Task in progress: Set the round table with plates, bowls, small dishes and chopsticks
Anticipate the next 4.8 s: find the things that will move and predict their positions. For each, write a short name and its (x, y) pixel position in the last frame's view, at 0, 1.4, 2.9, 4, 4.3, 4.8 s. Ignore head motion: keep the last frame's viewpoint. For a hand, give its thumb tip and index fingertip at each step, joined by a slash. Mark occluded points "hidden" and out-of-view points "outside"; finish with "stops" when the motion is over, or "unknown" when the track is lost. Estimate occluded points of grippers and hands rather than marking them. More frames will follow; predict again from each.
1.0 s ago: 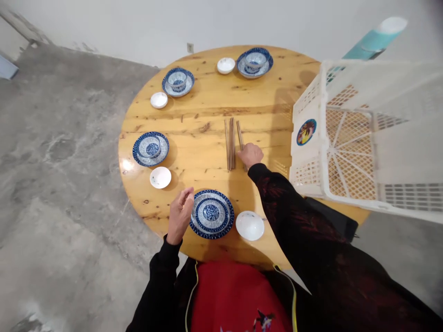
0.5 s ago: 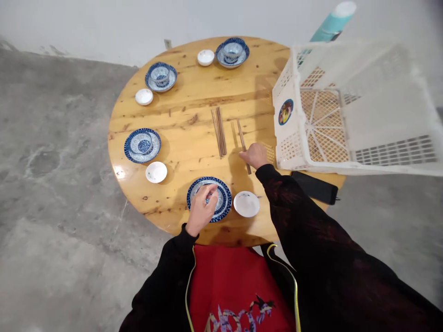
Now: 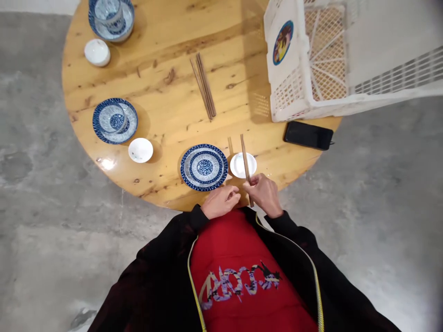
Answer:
pair of wooden chopsticks: (246, 169) (241, 161) (242, 169) stops
pair of wooden chopsticks: (207, 86) (207, 86) (207, 86) (206, 87) (207, 80) (190, 155)
left hand: (238, 195)/(239, 193) (243, 198)/(242, 199) (203, 200)/(207, 204) (193, 188)/(199, 189) (196, 189)/(201, 188) (189, 167)/(196, 161)
right hand: (247, 183)/(250, 183) (246, 179)/(249, 176) (222, 118)/(220, 119) (211, 107)/(213, 109) (210, 105)/(211, 109) (204, 178)/(215, 178)

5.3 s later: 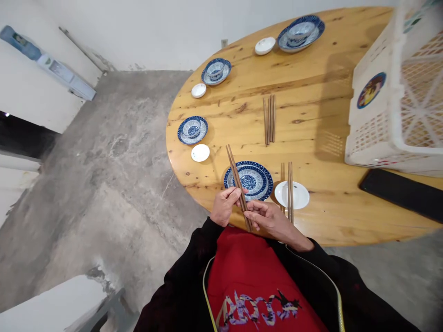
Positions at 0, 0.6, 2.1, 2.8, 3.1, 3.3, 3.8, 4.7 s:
pair of wooden chopsticks: (239, 187) (196, 185) (195, 151) (200, 152) stops
left hand: (242, 189)/(247, 195) (198, 188)/(199, 195) (183, 157)/(181, 162) (184, 163)/(181, 165) (184, 163)/(182, 165) (183, 160)/(183, 163) (184, 157)/(183, 160) (170, 145)/(173, 153)
right hand: (242, 213)/(249, 217) (190, 205)/(195, 209) (183, 155)/(184, 162) (185, 152)/(187, 159) (186, 152)/(187, 161) (189, 155)/(189, 162) (191, 156)/(192, 162) (243, 132)/(247, 133)

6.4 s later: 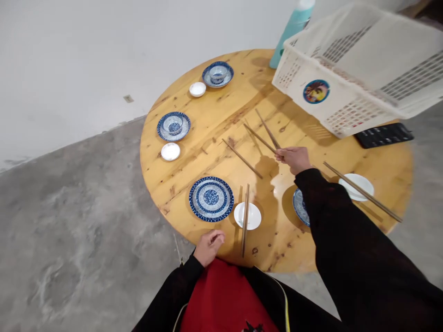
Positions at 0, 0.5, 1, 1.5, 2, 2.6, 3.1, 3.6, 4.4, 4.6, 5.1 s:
pair of wooden chopsticks: hidden (230, 194) (155, 194) (157, 184) (171, 158) (176, 149) (175, 150) (177, 149) (181, 151) stops
pair of wooden chopsticks: (242, 158) (242, 158) (242, 158) (242, 158) (242, 158) (242, 158) (242, 158) (242, 158) (242, 158) (242, 158) (230, 169)
left hand: (224, 236)/(226, 239) (215, 222)/(224, 222) (148, 215)/(152, 221) (149, 194)/(154, 200) (159, 170)/(158, 176) (155, 156)/(154, 160) (151, 148)/(151, 155) (166, 156)/(166, 147) (171, 154)/(171, 152) (171, 154)/(171, 152) (172, 149)/(171, 152)

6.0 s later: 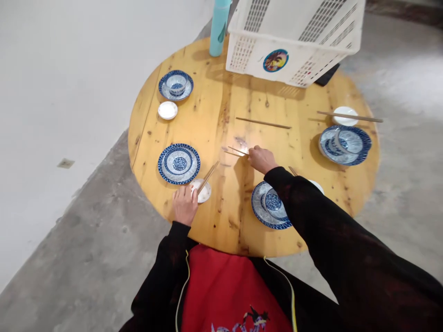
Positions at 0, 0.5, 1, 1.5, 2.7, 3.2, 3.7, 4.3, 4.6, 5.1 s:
pair of wooden chopsticks: (253, 156) (266, 124) (265, 127) (257, 137) (226, 138) (129, 191) (114, 180) (134, 136) (144, 125) (157, 112)
left hand: (194, 190)/(193, 188) (157, 225)/(159, 220) (155, 226)/(158, 223) (154, 232)/(157, 228) (155, 217)/(158, 207) (89, 216)/(109, 210) (84, 205)/(101, 205) (106, 147)/(115, 154) (118, 135)/(123, 142) (132, 111)/(134, 119)
right hand: (251, 157)/(250, 156) (256, 129)/(257, 127) (257, 131)/(261, 124) (254, 140)/(256, 137) (211, 147)/(214, 146) (100, 199)/(115, 196) (91, 176)/(107, 178) (136, 118)/(144, 124) (150, 105)/(157, 114) (171, 100)/(173, 105)

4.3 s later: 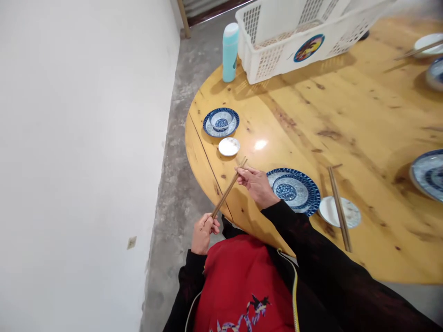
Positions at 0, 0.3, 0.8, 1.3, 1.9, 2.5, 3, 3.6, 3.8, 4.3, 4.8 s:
pair of wooden chopsticks: (229, 189) (227, 172) (223, 152) (223, 147) (226, 148) (229, 146) stops
left hand: (214, 216)/(217, 218) (212, 196)/(213, 200) (204, 165)/(205, 171) (205, 155)/(207, 159) (209, 158)/(212, 159) (211, 156)/(213, 158) (207, 152)/(209, 158) (190, 166)/(193, 170) (199, 166)/(201, 168) (207, 165)/(211, 164) (206, 170)/(209, 169)
right hand: (237, 170)/(238, 171) (237, 150)/(242, 154) (237, 135)/(242, 138) (240, 132)/(245, 134) (242, 131)/(247, 133) (246, 128)/(249, 133) (255, 127)/(252, 133) (222, 173)/(222, 178) (218, 180)/(219, 184) stops

